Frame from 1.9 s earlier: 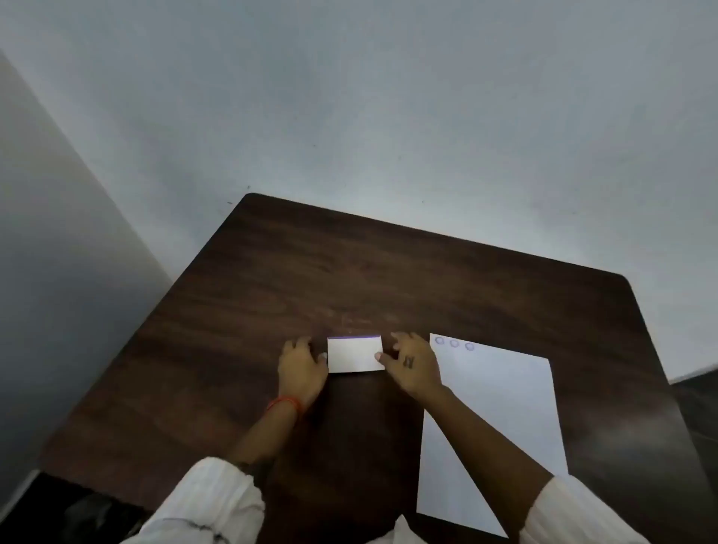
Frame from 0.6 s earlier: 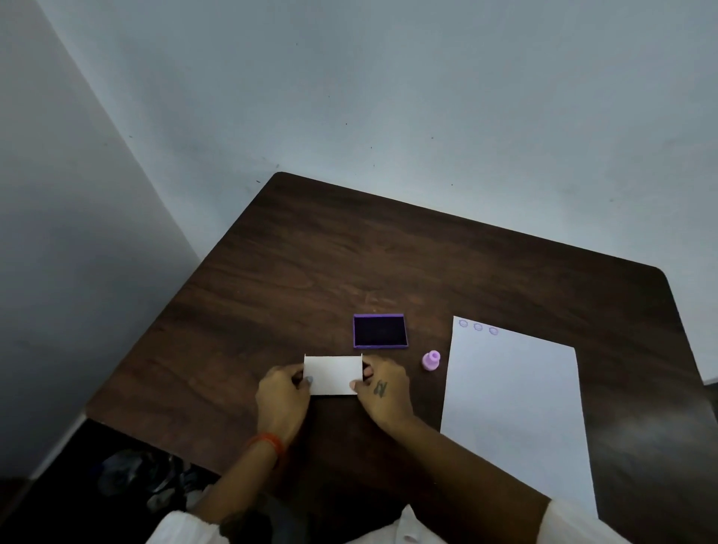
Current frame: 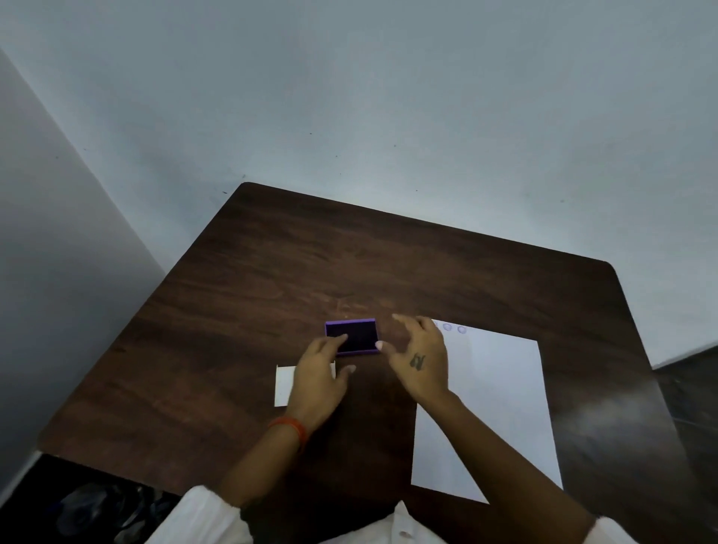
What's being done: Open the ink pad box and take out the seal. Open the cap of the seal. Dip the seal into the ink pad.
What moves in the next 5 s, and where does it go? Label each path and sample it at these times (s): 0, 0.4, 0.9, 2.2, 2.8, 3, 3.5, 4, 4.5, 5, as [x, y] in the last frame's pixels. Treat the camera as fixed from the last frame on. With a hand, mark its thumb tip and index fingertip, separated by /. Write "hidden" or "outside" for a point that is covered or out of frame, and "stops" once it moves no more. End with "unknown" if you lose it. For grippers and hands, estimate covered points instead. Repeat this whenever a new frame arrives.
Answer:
small pink seal stamp: [404, 360] [405, 360] [405, 356] [410, 359] [430, 351] [432, 349] [406, 333] [337, 335] [336, 339] [343, 327]
round pink seal cap: [402, 365] [402, 364] [399, 361] [400, 362] [396, 373] [397, 380] stops
left hand: [352, 364]/[345, 328] [395, 369]/[397, 348] [400, 363]/[399, 352] [404, 365]/[404, 349] [399, 379]/[398, 364] [398, 386]/[398, 372] [349, 350]/[351, 322] [342, 354]/[326, 311] stops
right hand: [378, 339]/[396, 312] [394, 343]/[398, 356] [399, 351]/[399, 357] [406, 353]/[407, 350] [433, 358]/[427, 347] [434, 357]/[427, 345] [410, 335]/[402, 326] [341, 336]/[336, 333] [338, 346]/[334, 324] [344, 326]/[343, 322]

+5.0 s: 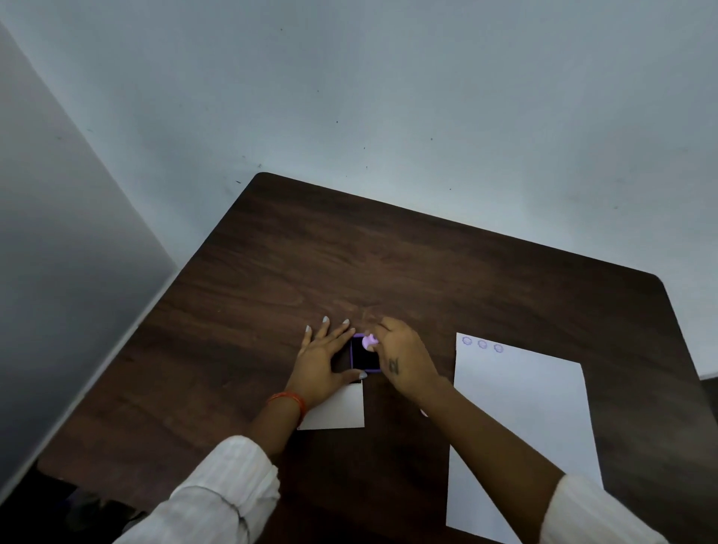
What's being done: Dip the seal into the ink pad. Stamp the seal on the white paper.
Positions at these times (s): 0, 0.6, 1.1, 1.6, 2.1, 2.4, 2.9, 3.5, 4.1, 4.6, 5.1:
small pink seal stamp: [370, 342] [366, 347] [379, 354] [375, 356] [391, 347] [387, 358] [385, 359] [467, 346] [582, 387] [555, 357] [524, 348]
left hand: [367, 371]/[354, 322] [369, 371]/[355, 322] [369, 372]/[353, 322] [369, 371]/[354, 322] [366, 372]/[354, 323] [369, 371]/[354, 322] [366, 372]/[354, 323] [373, 370]/[351, 316] [486, 388]/[476, 334] [492, 384]/[480, 327] [495, 387]/[473, 324]
right hand: [372, 341]/[370, 336] [371, 350]/[367, 337] [381, 353]/[375, 347] [375, 354]/[369, 341] [392, 357]/[386, 347] [387, 352]/[382, 343] [385, 354]/[378, 341] [469, 347]/[461, 339] [581, 388]/[573, 383] [550, 351]/[552, 354] [525, 340]/[524, 342]

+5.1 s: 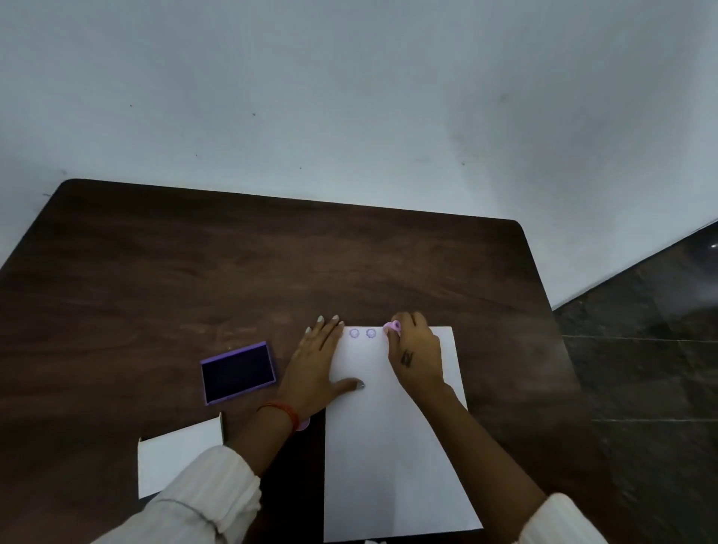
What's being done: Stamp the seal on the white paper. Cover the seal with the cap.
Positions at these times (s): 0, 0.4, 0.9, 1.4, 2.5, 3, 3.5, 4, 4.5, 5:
small pink seal stamp: [393, 328] [389, 329] [383, 332] [383, 331] [408, 322] [378, 405] [369, 414] [325, 426] [319, 434] [318, 429]
left hand: [367, 377]/[341, 315] [366, 374]/[341, 313] [366, 374]/[341, 313] [366, 374]/[341, 314] [361, 372]/[332, 310] [319, 428]/[295, 373] [309, 423]/[302, 401] [314, 430]/[313, 407] [311, 443]/[306, 416] [315, 440]/[310, 423]
right hand: [391, 321]/[394, 320] [384, 329]/[390, 318] [378, 337]/[386, 322] [378, 338]/[385, 325] [403, 319]/[405, 322] [380, 403]/[364, 406] [371, 412]/[357, 413] [318, 418]/[321, 410] [309, 428]/[311, 421] [313, 421]/[315, 412]

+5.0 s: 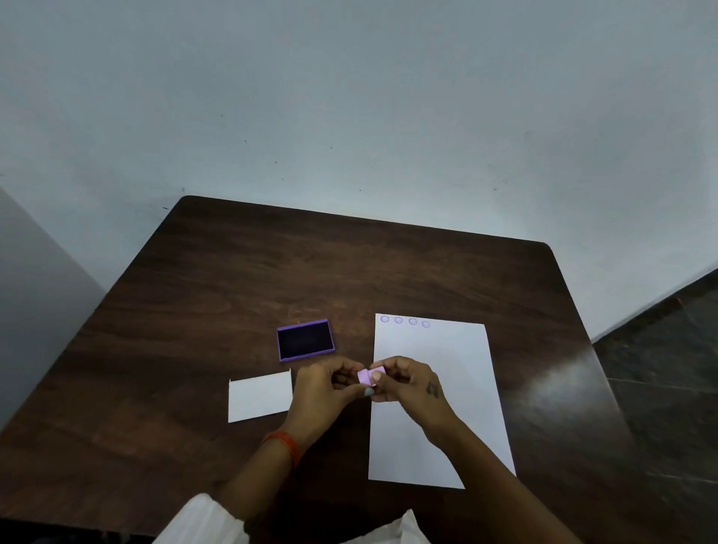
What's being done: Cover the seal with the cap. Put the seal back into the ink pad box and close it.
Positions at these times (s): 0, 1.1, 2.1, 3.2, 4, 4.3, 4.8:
white rectangular ink pad lid: [260, 396] [260, 396] [267, 395] [306, 343] stops
small pink seal stamp: [374, 375] [354, 372] [353, 373] hidden hidden hidden hidden
left hand: [371, 382]/[367, 370] [328, 380]/[318, 346] [254, 392]/[225, 379] [290, 345]/[274, 328] [284, 347]/[274, 329] [284, 346]/[273, 327] [282, 348]/[274, 335]
right hand: [370, 368]/[370, 365] [342, 365]/[352, 373] [276, 399]/[289, 367] [325, 338]/[332, 322] stops

